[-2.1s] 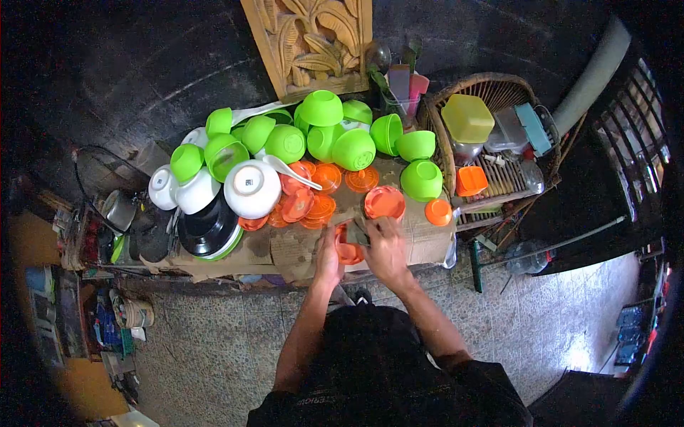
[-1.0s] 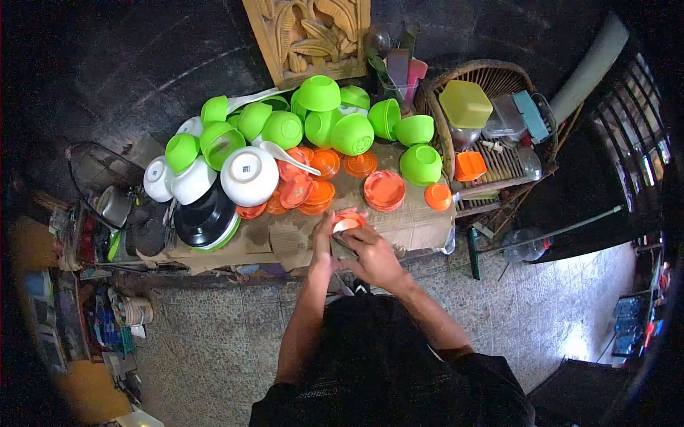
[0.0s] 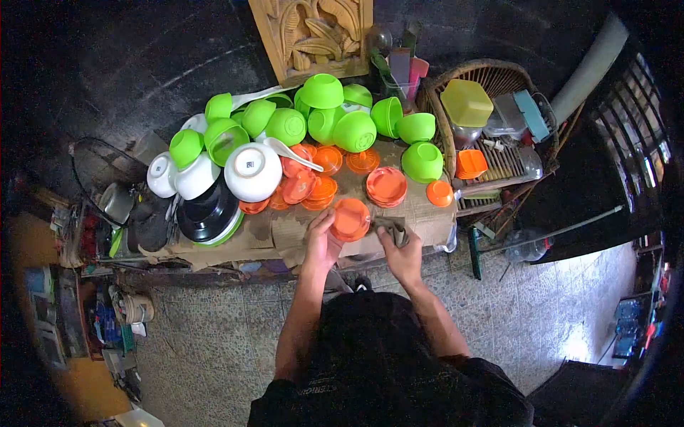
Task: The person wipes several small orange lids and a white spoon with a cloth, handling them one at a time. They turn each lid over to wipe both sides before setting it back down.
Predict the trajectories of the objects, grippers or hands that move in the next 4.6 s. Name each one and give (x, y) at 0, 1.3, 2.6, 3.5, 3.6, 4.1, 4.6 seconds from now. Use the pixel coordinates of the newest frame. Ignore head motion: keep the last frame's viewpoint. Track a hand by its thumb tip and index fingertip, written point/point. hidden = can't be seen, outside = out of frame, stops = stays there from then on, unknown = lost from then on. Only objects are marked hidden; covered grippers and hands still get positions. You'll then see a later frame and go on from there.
grey-green cloth: (391, 230) (343, 246) (360, 218) (355, 234) (361, 227) (337, 225) (359, 224)
small orange lid: (349, 219) (353, 217) (348, 233) (341, 214) (337, 216) (340, 238) (345, 219)
left hand: (333, 210)/(344, 202) (334, 214)/(346, 211) (335, 216)/(349, 212) (319, 208)/(335, 200) (318, 208)/(332, 200) (332, 218)/(339, 209) (331, 209)/(344, 203)
right hand: (377, 232)/(380, 224) (357, 248)/(348, 230) (365, 225)/(362, 203) (359, 245)/(353, 220) (363, 235)/(360, 210) (340, 232)/(337, 209) (368, 235)/(360, 210)

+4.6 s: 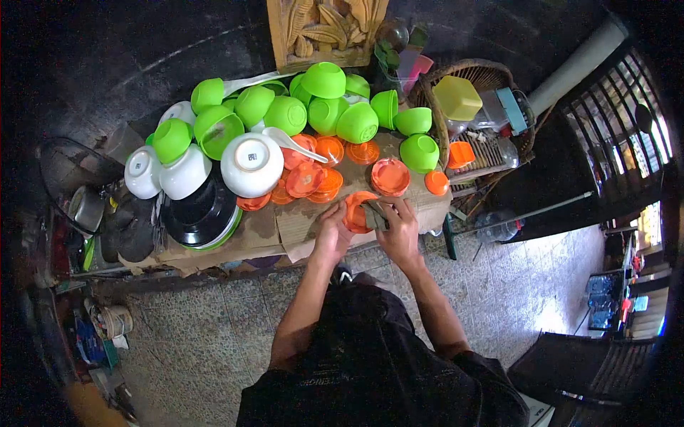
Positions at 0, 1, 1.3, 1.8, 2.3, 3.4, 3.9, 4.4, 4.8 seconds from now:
grey-green cloth: (374, 216) (370, 223) (388, 207) (386, 229) (401, 226) (384, 222) (415, 208) (417, 197) (415, 181)
small orange lid: (358, 211) (357, 207) (358, 217) (359, 218) (382, 194) (377, 188) (386, 211) (386, 181) (387, 176)
left hand: (344, 201)/(355, 195) (338, 204)/(350, 198) (338, 205)/(352, 202) (343, 206)/(357, 204) (379, 200)/(370, 180) (362, 192)/(365, 188) (376, 202)/(376, 198) (377, 182)/(373, 177) (380, 180)/(372, 176)
right hand: (381, 225)/(376, 202) (377, 230)/(370, 208) (381, 208)/(382, 197) (372, 238)/(373, 223) (398, 227)/(395, 212) (391, 226)/(383, 205) (408, 216)/(414, 197) (407, 196)/(413, 188) (408, 189)/(417, 174)

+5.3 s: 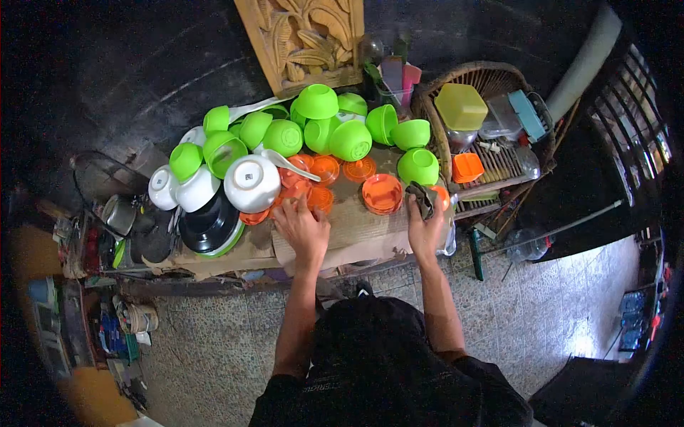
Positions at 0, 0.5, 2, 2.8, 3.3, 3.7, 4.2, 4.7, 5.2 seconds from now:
grey-green cloth: (422, 199) (363, 212) (359, 234) (351, 229) (341, 247) (335, 234) (354, 248) (319, 240) (336, 258)
small orange lid: (295, 193) (306, 200) (346, 233) (341, 227) (344, 220) (345, 248) (348, 230) (345, 221) (339, 221)
left hand: (314, 207)/(307, 195) (298, 219)/(302, 209) (330, 219)/(343, 219) (323, 217)/(334, 214) (323, 218)/(333, 213) (331, 221)/(342, 217) (326, 220)/(339, 213) (324, 226)/(334, 217) (316, 220)/(327, 210)
right hand: (411, 199)/(421, 188) (355, 207)/(356, 198) (367, 245)/(358, 222) (358, 241)/(347, 217) (354, 260)/(337, 236) (349, 245)/(335, 221) (359, 258)/(352, 234) (327, 251)/(317, 230) (341, 264)/(331, 244)

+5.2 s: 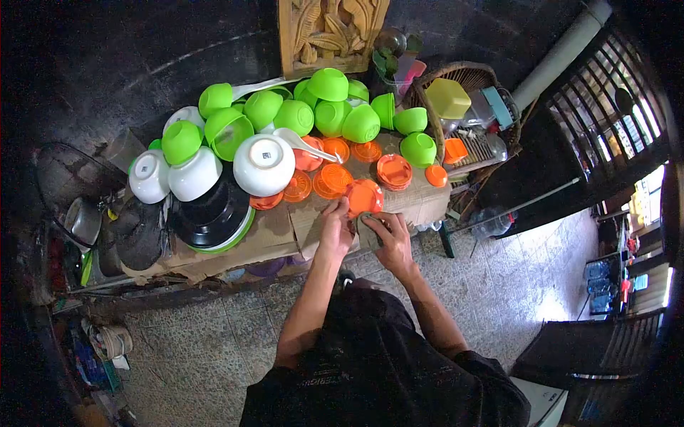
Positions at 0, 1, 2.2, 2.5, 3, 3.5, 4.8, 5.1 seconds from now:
grey-green cloth: (369, 232) (359, 226) (386, 203) (353, 223) (390, 216) (388, 219) (366, 230) (373, 209)
small orange lid: (363, 197) (366, 197) (365, 211) (367, 200) (365, 207) (358, 211) (368, 204) (364, 208)
right hand: (371, 238)/(366, 218) (370, 237)/(358, 215) (389, 212)/(390, 189) (361, 234)/(354, 210) (392, 224)/(391, 200) (374, 225)/(381, 207) (374, 240)/(366, 218) (385, 217)/(380, 195)

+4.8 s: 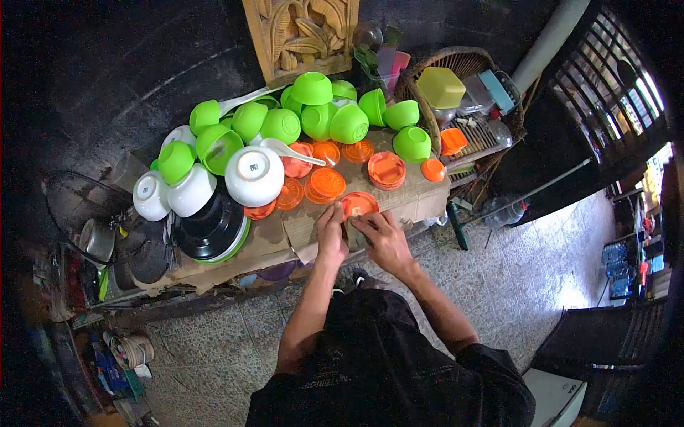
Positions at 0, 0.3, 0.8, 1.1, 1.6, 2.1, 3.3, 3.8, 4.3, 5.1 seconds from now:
grey-green cloth: (357, 234) (364, 211) (359, 234) (371, 213) (347, 222) (377, 213) (413, 172) (412, 178) (418, 173) (398, 184)
small orange lid: (359, 206) (355, 210) (359, 207) (357, 209) (355, 199) (358, 209) (385, 166) stops
left hand: (337, 202)/(346, 198) (340, 202)/(351, 200) (339, 201)/(349, 198) (342, 201)/(352, 197) (334, 203)/(341, 196) (342, 201)/(352, 196) (377, 168)/(370, 156) (380, 167)/(370, 163) (353, 175)/(341, 169) (270, 217)/(267, 212)
right hand: (367, 243)/(356, 222) (376, 218)/(369, 197) (369, 243)/(355, 223) (382, 222)/(371, 200) (356, 230)/(348, 205) (383, 221)/(376, 198) (403, 172)/(411, 166) (405, 175)/(407, 168) (410, 174)/(413, 166) (390, 184)/(391, 178)

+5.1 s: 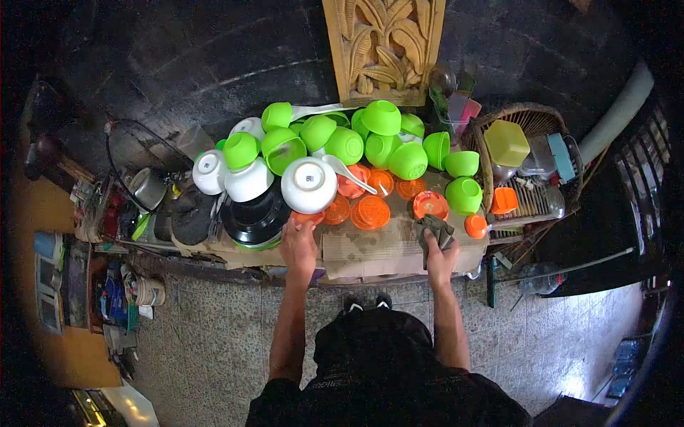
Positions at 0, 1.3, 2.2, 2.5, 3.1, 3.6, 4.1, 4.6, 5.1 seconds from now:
grey-green cloth: (435, 233) (427, 258) (396, 258) (416, 248) (391, 246) (407, 258) (387, 245) (410, 254) (388, 248)
small orange lid: (307, 218) (389, 246) (403, 235) (401, 241) (402, 234) (404, 239) (399, 228) (401, 238) (397, 231)
left hand: (311, 227)/(310, 222) (378, 236)/(385, 223) (385, 221)/(403, 217) (383, 222)/(402, 219) (381, 220)/(400, 217) (387, 222)/(410, 221) (381, 218)/(403, 215) (385, 216)/(406, 219) (384, 219)/(404, 222)
right hand: (427, 231)/(431, 225) (419, 253)/(417, 250) (399, 272)/(394, 248) (417, 257)/(415, 235) (391, 259)/(392, 235) (412, 269)/(410, 246) (387, 257)/(388, 235) (413, 265)/(410, 241) (392, 260)/(392, 238)

